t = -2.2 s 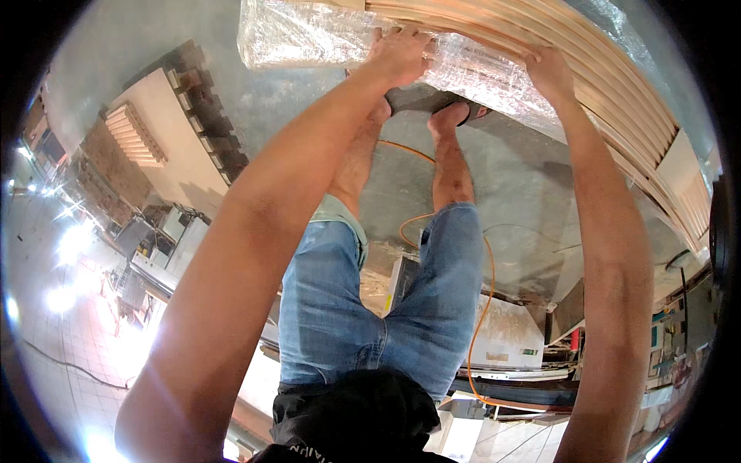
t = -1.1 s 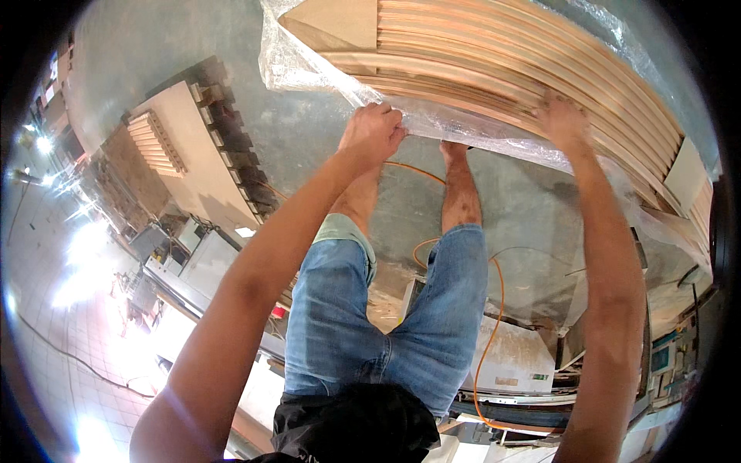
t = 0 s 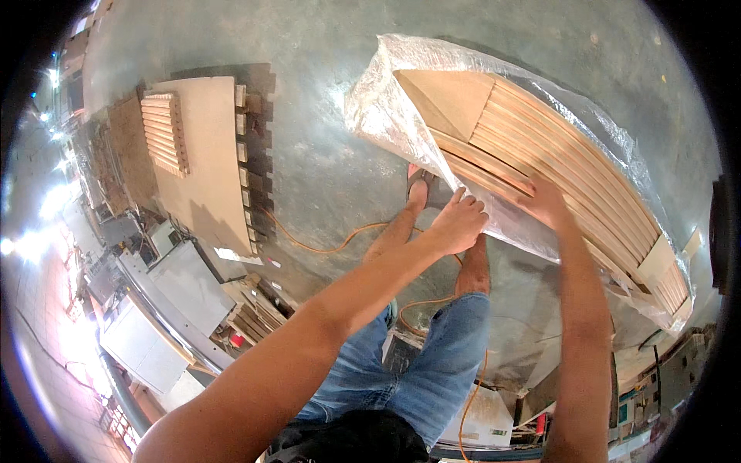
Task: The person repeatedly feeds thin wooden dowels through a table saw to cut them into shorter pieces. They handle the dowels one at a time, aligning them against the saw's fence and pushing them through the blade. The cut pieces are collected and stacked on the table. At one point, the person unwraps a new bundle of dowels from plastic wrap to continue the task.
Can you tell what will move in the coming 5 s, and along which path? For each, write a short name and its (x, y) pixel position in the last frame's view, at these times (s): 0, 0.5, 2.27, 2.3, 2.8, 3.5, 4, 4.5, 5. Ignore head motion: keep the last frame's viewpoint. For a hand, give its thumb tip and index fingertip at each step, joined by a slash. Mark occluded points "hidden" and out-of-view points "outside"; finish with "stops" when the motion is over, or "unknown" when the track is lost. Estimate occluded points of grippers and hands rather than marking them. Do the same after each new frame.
long wooden dowel: (549, 211) (532, 195) (514, 321) (509, 335) outside outside outside outside outside
clear plastic wrap: (498, 220) (465, 177) (528, 192) stops
left hand: (477, 227)/(476, 220) (415, 152)/(424, 133) (131, 208)/(119, 222) (132, 200)/(115, 213) (413, 437)/(389, 421) (425, 427)/(438, 425) outside outside (534, 461)/(539, 459)
right hand: (523, 191)/(531, 184) (486, 166)/(497, 151) (499, 332)/(511, 324) (491, 335)/(502, 327) (489, 462)/outside outside outside outside outside

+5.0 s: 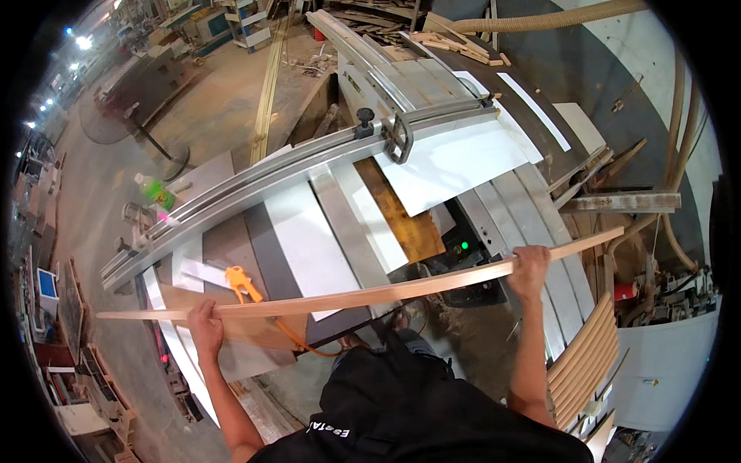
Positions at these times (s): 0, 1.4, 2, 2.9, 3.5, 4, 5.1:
long wooden dowel: (365, 297) (402, 189) (404, 180) (393, 155) (392, 156) (396, 153) (388, 157)
sliding saw table with metal fence: (318, 159) (318, 159) (318, 159) (352, 168) (353, 167) (353, 164) (361, 155)
metal flip stop: (399, 138) (380, 105) (371, 103) stops
left hand: (219, 320)/(213, 305) (415, 97)/(409, 77) (430, 175)/(428, 161) (410, 156)/(404, 128) (416, 153)/(403, 129) (415, 152)/(402, 128) unknown
right hand: (508, 257)/(515, 252) (447, 180)/(452, 171) (439, 163)/(446, 163) (471, 133)/(476, 136) (474, 128)/(478, 130) stops

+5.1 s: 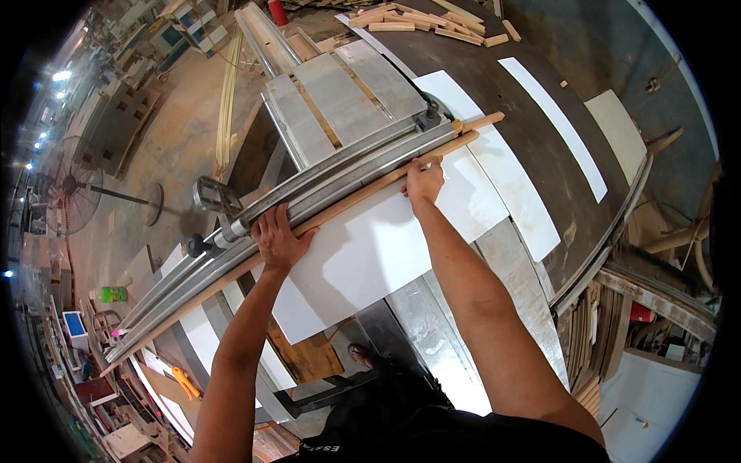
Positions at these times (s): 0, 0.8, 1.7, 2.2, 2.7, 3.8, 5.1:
long wooden dowel: (281, 242) (276, 246) (272, 243) (270, 250) (269, 261) (248, 334) hidden
sliding saw table with metal fence: (271, 218) (266, 220) (259, 220) (254, 227) (243, 240) stops
right hand: (415, 161)/(436, 157) (414, 161)/(429, 160) (412, 154)/(427, 154) (423, 155)/(444, 152) (425, 169)/(454, 161) (402, 292)/(400, 278) unknown

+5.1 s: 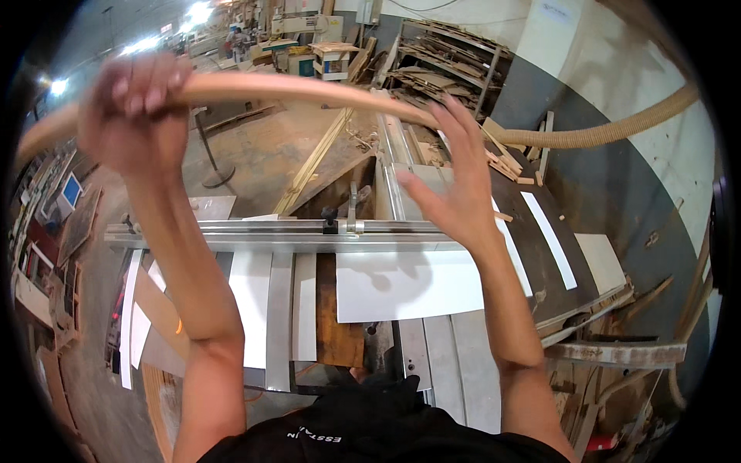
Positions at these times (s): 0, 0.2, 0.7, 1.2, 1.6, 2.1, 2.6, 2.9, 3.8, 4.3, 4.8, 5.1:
long wooden dowel: (220, 88) (282, 116) (403, 183) (462, 223) (447, 303) (480, 280) (487, 258) (488, 255) (491, 248) (481, 252) stops
metal flip stop: (352, 211) (352, 211) (352, 211) (352, 211) (352, 211) (352, 211) (342, 196) (343, 199) (348, 240) stops
left hand: (112, 67)/(114, 106) outside/(170, 5) (287, 17)/(271, 21) (165, 223)/(154, 223) (211, 331)/(201, 328) (360, 304)/(349, 300) (354, 193)/(338, 176) (352, 211)/(336, 203) (424, 262)/(419, 233) (425, 258)/(423, 232) (429, 258)/(424, 232) (433, 259)/(426, 233)
right hand: (405, 179)/(434, 112) (224, 94)/outside unknown

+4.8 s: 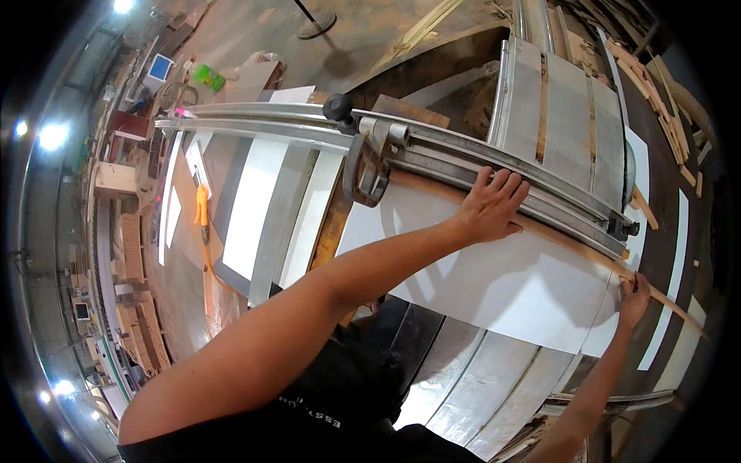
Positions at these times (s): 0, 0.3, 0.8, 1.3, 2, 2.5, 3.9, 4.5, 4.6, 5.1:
left hand: (516, 228)/(525, 186) (522, 232)/(529, 189) (560, 248)/(568, 207) (558, 245)/(568, 203) (556, 245)/(567, 199) stops

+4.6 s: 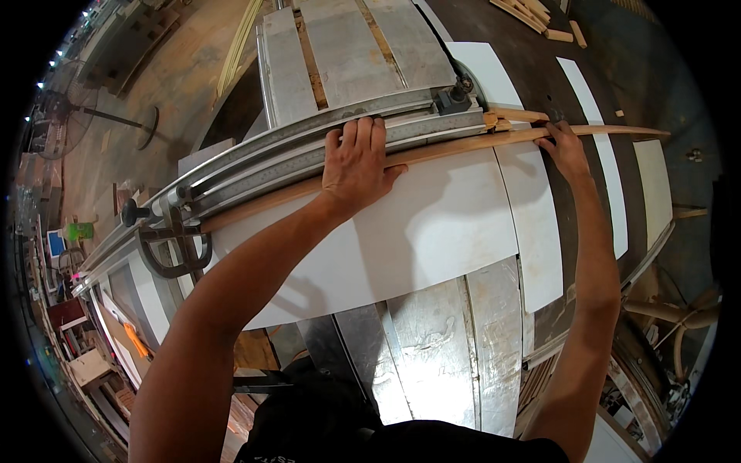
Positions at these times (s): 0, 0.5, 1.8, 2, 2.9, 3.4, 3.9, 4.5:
long wooden dowel: (467, 145) (466, 145) (588, 133) (588, 133) (594, 151) (581, 160) (581, 165) (488, 157)
short wooden dowel: hidden hidden (353, 172) (352, 171) (348, 173) (343, 176) (340, 176) (359, 269)
left hand: (402, 171)/(377, 121) (403, 170)/(378, 121) (401, 169)/(376, 120) (403, 169)/(377, 120) (404, 167)/(381, 121) (408, 165)/(386, 120) (382, 181)/(386, 146) (387, 282)/(393, 262)
right hand: (540, 141)/(548, 125) (539, 140)/(548, 124) (539, 141)/(547, 125) (539, 140)/(547, 125) (556, 179)/(562, 155) (543, 205)/(547, 178) (529, 223)/(531, 194) (387, 209)/(401, 174)

